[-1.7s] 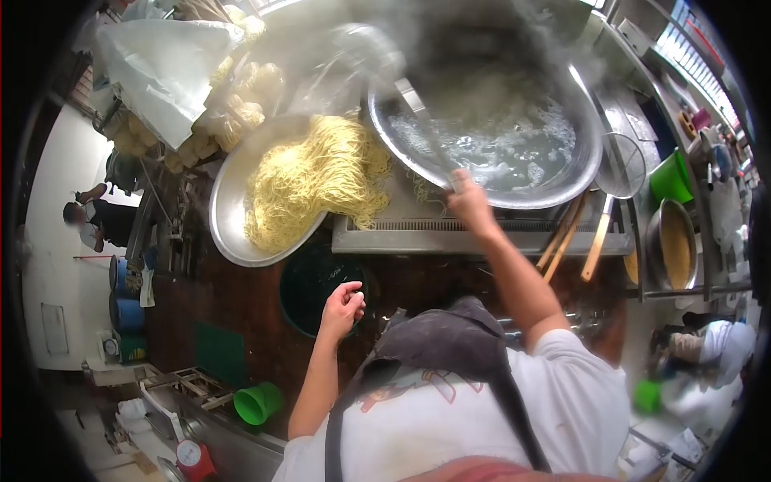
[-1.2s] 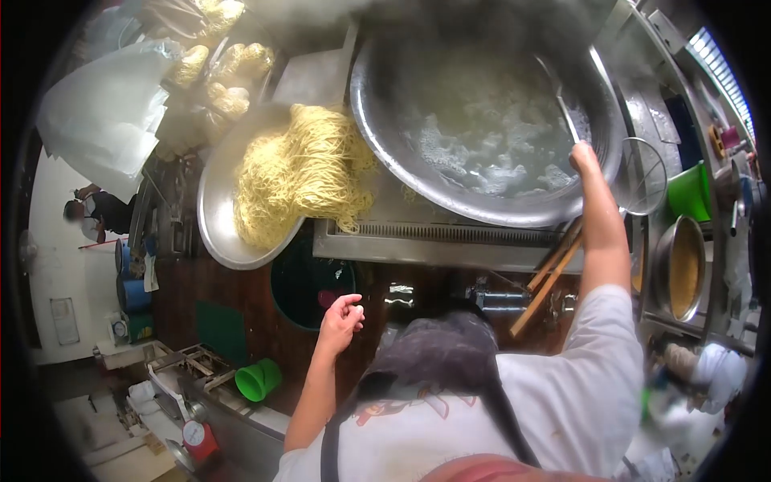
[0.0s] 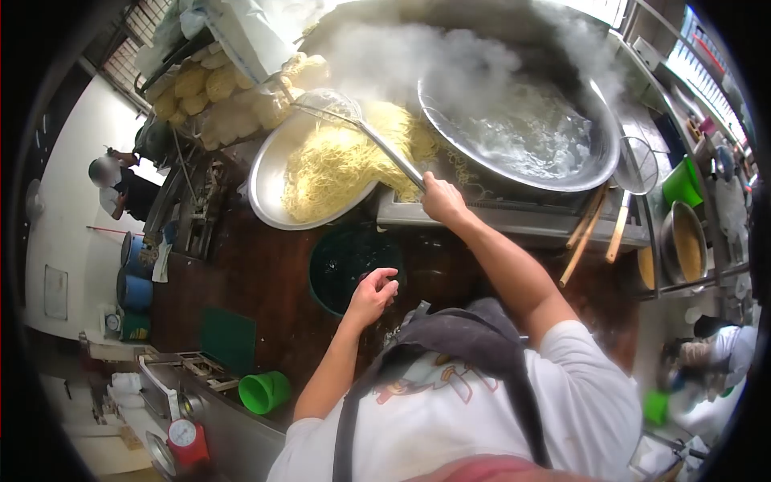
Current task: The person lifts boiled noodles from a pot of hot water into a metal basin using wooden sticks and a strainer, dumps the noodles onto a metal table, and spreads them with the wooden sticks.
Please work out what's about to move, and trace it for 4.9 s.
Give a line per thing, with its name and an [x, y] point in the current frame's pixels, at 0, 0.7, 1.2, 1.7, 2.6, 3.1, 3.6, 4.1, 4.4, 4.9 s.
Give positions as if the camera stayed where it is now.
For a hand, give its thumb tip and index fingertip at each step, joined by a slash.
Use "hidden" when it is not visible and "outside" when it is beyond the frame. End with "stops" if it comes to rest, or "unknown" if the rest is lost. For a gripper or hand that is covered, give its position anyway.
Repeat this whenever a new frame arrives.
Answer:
wire strainer with metal handle: [358, 123] [564, 105] [559, 105] [490, 112] [585, 94] [534, 135] [470, 130] [423, 85] [593, 118] [652, 185]
long wooden stick: [584, 237] [584, 237] [584, 237] [584, 237] [584, 237] [584, 237] [584, 237] [584, 237] [584, 237] [602, 230]
left hand: [395, 284]/[396, 275] [430, 258]/[428, 252] [455, 230]/[450, 228] [451, 232]/[446, 230] [445, 240]/[440, 238] [454, 245]/[449, 242] [435, 290]/[433, 282] [476, 307]/[471, 297] [543, 293]/[536, 285] [582, 266]/[556, 264]
right hand: [427, 195]/[430, 186] [568, 177]/[577, 172] [570, 134]/[569, 135] [503, 165]/[506, 166] [593, 131]/[597, 132] [557, 175]/[558, 177] [487, 200]/[489, 200] [485, 184]/[485, 168] [606, 214]/[610, 208] [640, 240]/[647, 242]

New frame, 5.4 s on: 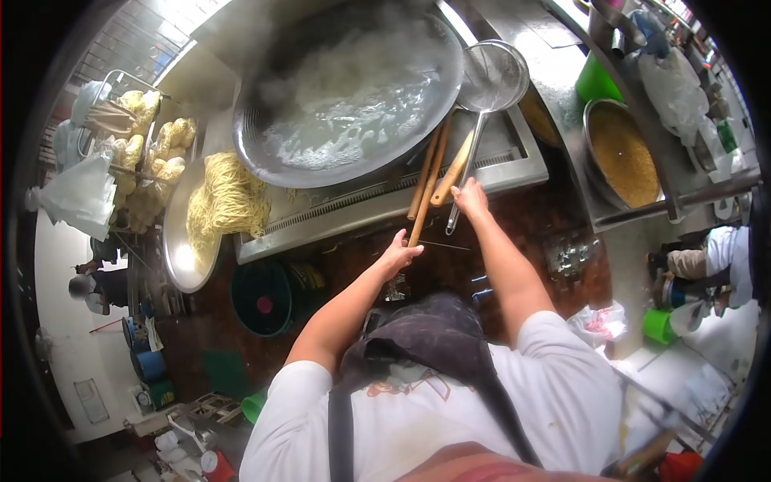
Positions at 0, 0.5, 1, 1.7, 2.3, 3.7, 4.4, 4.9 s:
long wooden stick: [430, 184] [423, 196] [428, 189] [386, 213] [248, 336] [192, 302] [205, 315] [207, 262]
long wooden stick: [425, 170] [423, 184] [425, 176] [383, 207] [258, 322] [310, 264] [292, 261] [283, 228]
left hand: [421, 247]/[401, 231] [408, 213]/[389, 201] [425, 211]/[411, 194] [356, 270]/[351, 256] [262, 387]/[262, 376] [215, 350]/[215, 342] [223, 350]/[215, 338] [217, 289]/[211, 277]
right hand: [454, 186]/[470, 184] [426, 215]/[425, 200] [437, 199]/[440, 186] [436, 192]/[437, 184] [318, 313]/[318, 308] [304, 310]/[312, 311] [281, 306]/[287, 305] [280, 270]/[287, 264]

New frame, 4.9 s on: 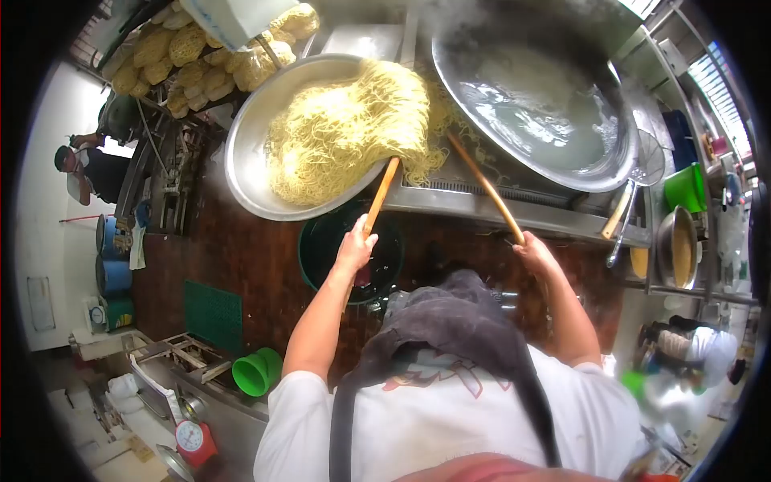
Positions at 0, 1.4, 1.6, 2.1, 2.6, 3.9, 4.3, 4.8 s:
long wooden stick: [383, 193] [334, 137] [304, 166] [277, 266] [304, 245] [322, 278] [325, 290] [329, 286]
long wooden stick: [495, 198] [401, 101] [384, 124] [442, 121] [484, 98] [439, 146] [440, 168] [448, 169]
heap of boiled yellow noodles: [352, 130] [331, 121] [330, 127] [329, 136] stops
left hand: [376, 236]/[365, 214] [341, 145]/[342, 145] [305, 166]/[311, 168] [281, 297]/[285, 280] [313, 298]/[310, 276] [343, 327]/[336, 309] [346, 333]/[340, 316] [349, 329]/[343, 310]
right hand: [515, 248]/[520, 244] [408, 116]/[410, 112] [389, 132]/[391, 130] [474, 139]/[471, 127] [511, 113]/[505, 107] [490, 192]/[489, 168] [497, 214]/[495, 189] [500, 212]/[498, 185]

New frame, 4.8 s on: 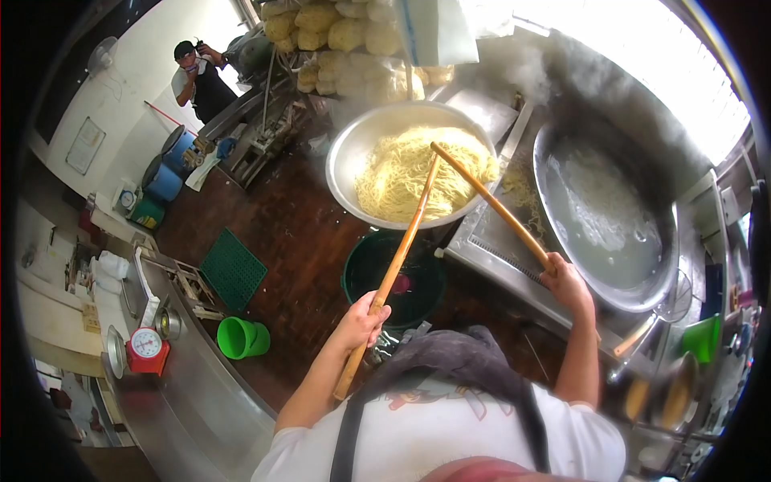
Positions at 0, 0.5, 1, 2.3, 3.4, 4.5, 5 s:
long wooden stick: [393, 270] [426, 268] [437, 275] [530, 347] [596, 337] [611, 339] [609, 339]
long wooden stick: [518, 229] [561, 236] [569, 252] [589, 406] [605, 339] [620, 336] [617, 338]
left hand: [391, 310]/[390, 297] [399, 325]/[396, 299] [438, 297]/[430, 278] [484, 371]/[496, 355] [608, 354]/[609, 341] [618, 350]/[618, 349] [612, 318]/[609, 307]
right hand: [543, 276]/[549, 256] [574, 286]/[585, 272] [579, 300]/[586, 287] [586, 412]/[584, 414] [614, 343]/[611, 345] [625, 344]/[637, 346] [623, 345]/[634, 345]

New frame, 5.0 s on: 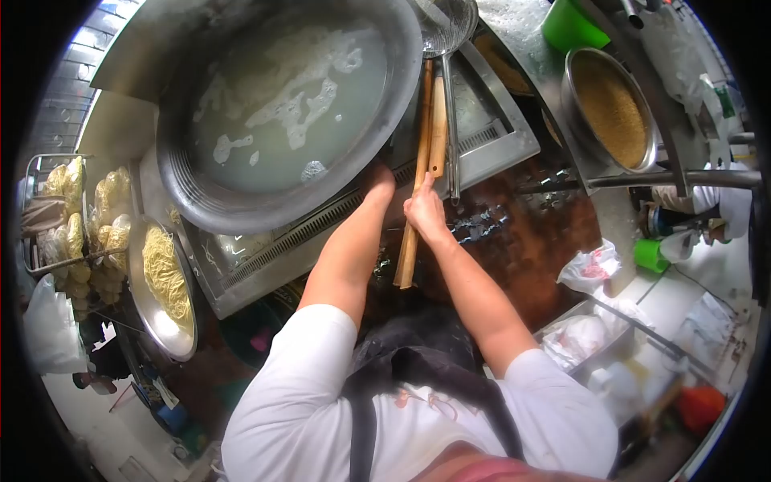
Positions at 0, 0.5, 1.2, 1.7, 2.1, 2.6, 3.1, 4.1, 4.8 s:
long wooden stick: [417, 178] [422, 191] [407, 191] [315, 228] stops
long wooden stick: [423, 169] [431, 181] [419, 191] [385, 213] stops
long metal spatula: hidden [391, 158] [292, 317] [234, 383] [179, 373] [178, 259] [182, 223] [184, 325] [190, 272]
left hand: [386, 166]/[373, 158] [382, 216]/[367, 215] [285, 396]/[289, 391] [246, 437]/[250, 432] [206, 404]/[213, 392] [225, 394]/[230, 386] [224, 400]/[227, 392] [233, 422]/[234, 414] [245, 425]/[245, 417]
right hand: [413, 198]/[434, 173] [422, 209]/[441, 186] [389, 201]/[410, 168] [353, 238]/[374, 216] [197, 401]/[206, 398] [206, 279]/[207, 267] [194, 243]/[201, 247] [215, 345]/[224, 345] [212, 291]/[219, 285]

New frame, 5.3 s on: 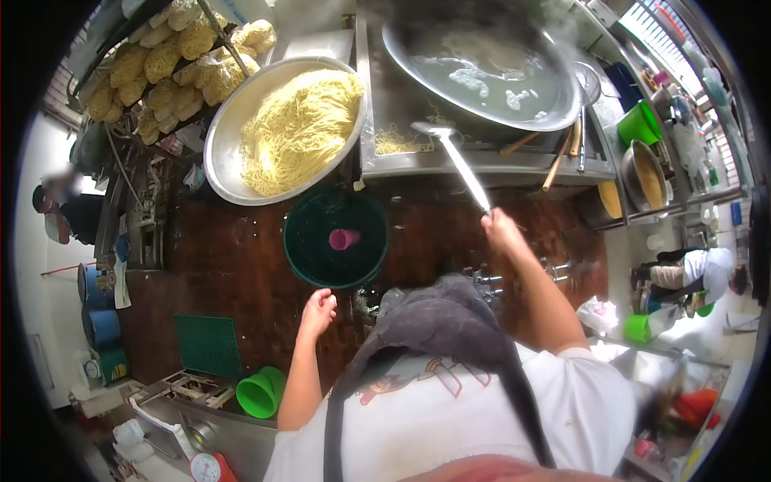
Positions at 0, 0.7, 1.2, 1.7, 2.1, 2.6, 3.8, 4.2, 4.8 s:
long metal spatula: [463, 169] [435, 171] [516, 114] [460, 121] [455, 124] [490, 93] [442, 138] [395, 132] hidden
left hand: [334, 298]/[329, 292] [342, 271]/[338, 263] [391, 203]/[384, 202] [390, 147]/[372, 139] [399, 137]/[382, 123] [377, 125]/[357, 120] [343, 267]/[323, 267] [301, 243]/[284, 247] [231, 184]/[221, 192]
right hand: [483, 219]/[491, 220] [450, 215]/[459, 216] [571, 129]/[561, 117] [509, 121]/[500, 115] [511, 133]/[502, 125] [539, 99]/[532, 93] [477, 169]/[484, 172] [407, 101]/[405, 95] [343, 72]/[347, 67]

